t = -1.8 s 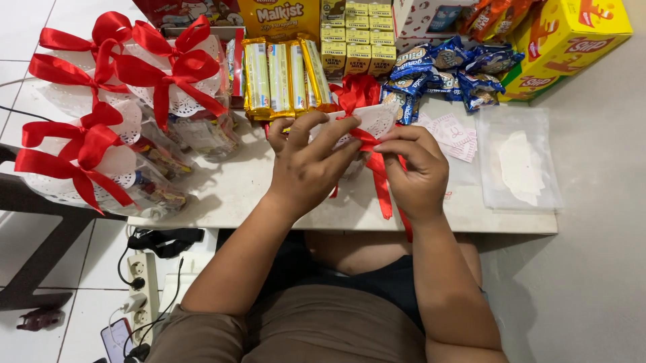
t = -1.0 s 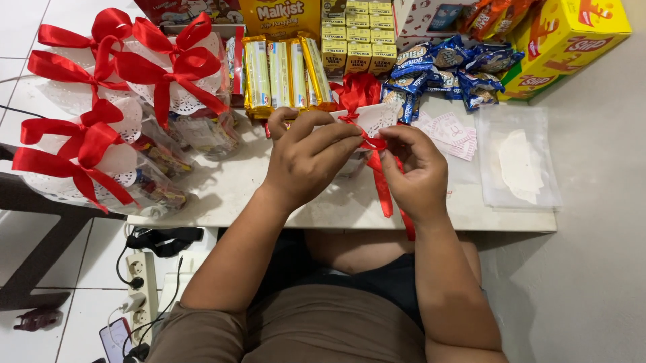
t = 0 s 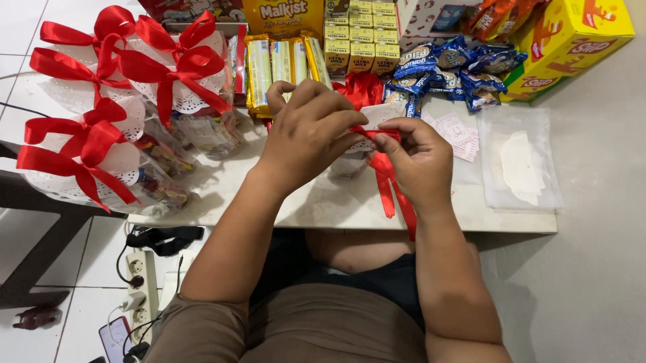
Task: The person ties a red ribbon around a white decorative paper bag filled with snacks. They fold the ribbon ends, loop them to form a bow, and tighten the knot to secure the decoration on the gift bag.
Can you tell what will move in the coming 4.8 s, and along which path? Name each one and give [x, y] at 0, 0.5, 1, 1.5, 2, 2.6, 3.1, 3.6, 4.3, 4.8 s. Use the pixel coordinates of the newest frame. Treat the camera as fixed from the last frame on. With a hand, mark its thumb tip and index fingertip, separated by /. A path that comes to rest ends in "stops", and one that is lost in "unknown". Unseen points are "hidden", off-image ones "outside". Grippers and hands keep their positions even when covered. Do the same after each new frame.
red satin ribbon: [369, 132] [364, 127] [352, 127] [353, 127] [354, 126] [351, 123] [356, 120] [359, 127] [358, 123] [362, 123]
clear snack bag with white doily top: [358, 147] [356, 143] [352, 141] [351, 144] [345, 141] [341, 139] [339, 141] [346, 138] [351, 138] [353, 139]
left hand: [362, 135]/[361, 120] [362, 126]/[354, 121] [375, 179]/[379, 167] [373, 168]/[390, 169] [360, 130]/[365, 144] [357, 128]/[366, 140] [359, 130]/[364, 139] [355, 125]/[372, 121] [356, 127]/[369, 128] [359, 124]/[368, 132]
right hand: [376, 136]/[381, 126] [383, 130]/[387, 114] [376, 129]/[381, 119] [382, 130]/[387, 118] [382, 130]/[387, 116] [370, 104]/[350, 84] [366, 136]/[370, 106] [376, 206]/[375, 199] [389, 138]/[404, 112] [397, 134]/[397, 127]

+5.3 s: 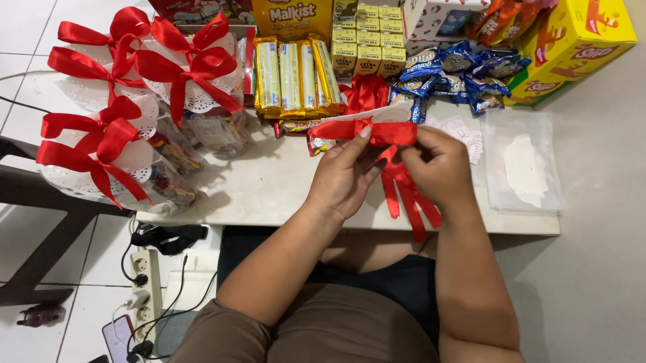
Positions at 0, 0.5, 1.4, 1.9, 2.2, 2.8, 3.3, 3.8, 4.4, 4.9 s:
left hand: [365, 131]/[375, 129] [367, 136]/[374, 138] [365, 134]/[371, 141] [369, 136]/[372, 141] [367, 135]/[373, 139] [368, 133]/[373, 144] [363, 145]/[366, 142] [361, 145]/[358, 126] [366, 136]/[364, 135] [362, 134]/[364, 133]
right hand: [401, 149]/[393, 137] [406, 118]/[381, 115] [381, 209]/[373, 202] [386, 154]/[392, 142] [375, 143]/[385, 141] [384, 131]/[395, 131] [385, 130]/[394, 125] [379, 131]/[389, 125] [377, 130]/[386, 126] [375, 131]/[379, 124]

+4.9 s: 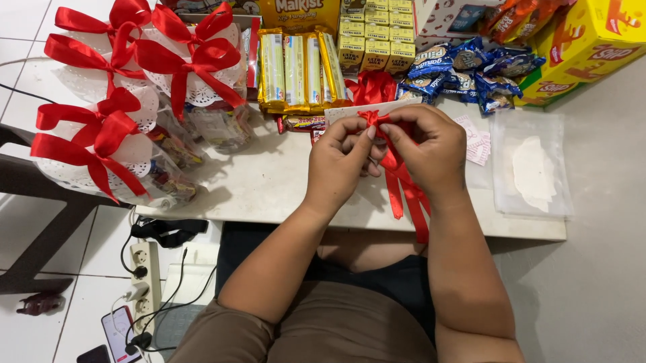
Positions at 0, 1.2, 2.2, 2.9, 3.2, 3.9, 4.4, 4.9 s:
left hand: [369, 129]/[370, 128] [365, 130]/[368, 120] [366, 134]/[369, 125] [363, 130]/[363, 129] [356, 128]/[355, 128] [359, 131]/[359, 133] [345, 132]/[343, 134] [331, 130]/[329, 130]
right hand: [383, 127]/[387, 120] [386, 128]/[377, 120] [384, 129]/[377, 123] [393, 125]/[384, 121] [400, 123]/[389, 121] [389, 122]/[390, 121] [392, 122]/[387, 118] [415, 110]/[416, 101]

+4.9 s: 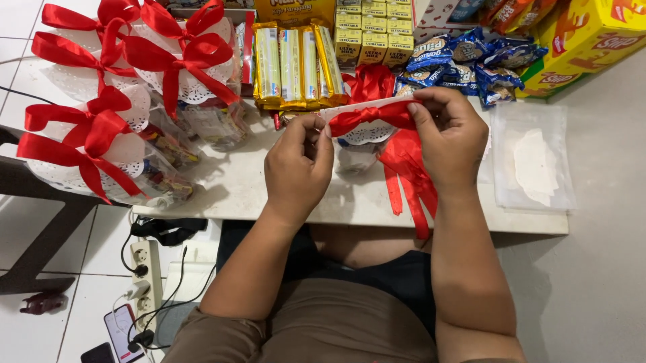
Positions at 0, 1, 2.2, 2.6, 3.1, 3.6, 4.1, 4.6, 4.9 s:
left hand: [327, 128]/[325, 128] [336, 105]/[330, 114] [337, 111]/[324, 115] [334, 135]/[317, 137] [330, 125]/[327, 111] [342, 127]/[333, 129] [364, 149]/[356, 148] [351, 142]/[340, 128] [336, 114]/[337, 114]
right hand: [414, 106]/[415, 97] [409, 107]/[413, 99] [379, 124]/[396, 108] [387, 126]/[390, 116] [392, 131]/[391, 124] [395, 139]/[383, 136] [363, 146]/[363, 137] [367, 148]/[368, 142] [371, 151]/[374, 142]

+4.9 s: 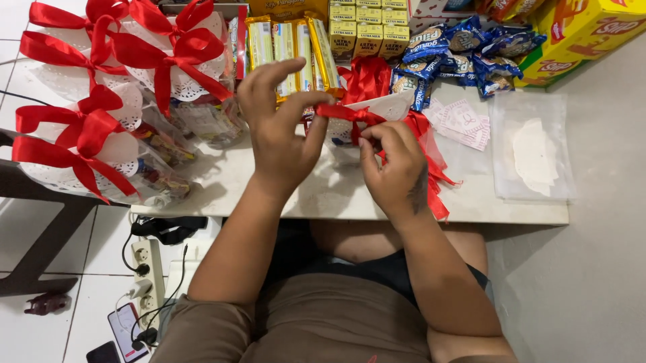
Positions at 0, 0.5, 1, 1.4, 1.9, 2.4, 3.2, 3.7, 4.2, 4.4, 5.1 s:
red satin ribbon: [358, 115] [364, 117] [370, 105] [368, 105] [366, 107] [364, 108] [361, 108] [360, 107] [361, 104] [362, 107] [369, 99]
left hand: [326, 106]/[328, 106] [346, 96]/[356, 90] [365, 99]/[379, 85] [368, 78]/[371, 70] [377, 76]/[375, 76] [358, 98]/[377, 64] [337, 100]/[333, 94] [341, 102]/[340, 99] [330, 106]/[330, 103] [343, 103]/[344, 88] [372, 83]/[370, 76]
right hand: [364, 143]/[367, 134] [372, 150]/[372, 142] [376, 136]/[376, 133] [368, 144]/[372, 140] [361, 151]/[364, 147] [388, 130]/[395, 119] [400, 98]/[411, 91] [395, 101]/[393, 100] [403, 93]/[400, 94] [404, 88]/[406, 84] [380, 122]/[388, 108]

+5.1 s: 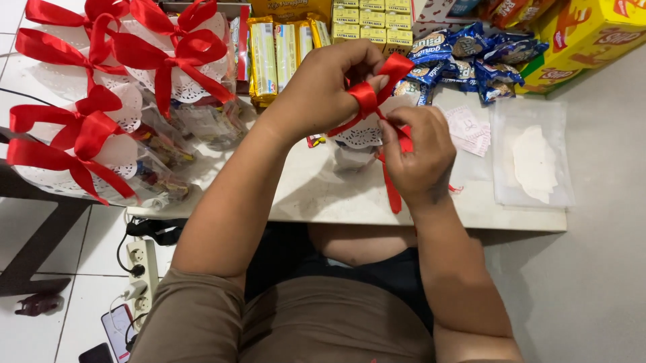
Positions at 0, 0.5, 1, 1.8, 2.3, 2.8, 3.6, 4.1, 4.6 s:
left hand: [375, 86]/[373, 80] [362, 91]/[376, 69] [356, 92]/[397, 74] [384, 73]/[398, 61] [387, 82]/[396, 71] [385, 82]/[389, 75] [359, 107]/[369, 64] [348, 111]/[347, 100] [343, 110]/[347, 98]
right hand: [382, 126]/[391, 112] [368, 136]/[355, 116] [354, 140]/[365, 129] [365, 145]/[367, 138] [362, 155]/[363, 144] [361, 157]/[364, 146] [381, 112]/[386, 94] [376, 106]/[380, 96] [384, 101]/[384, 100]

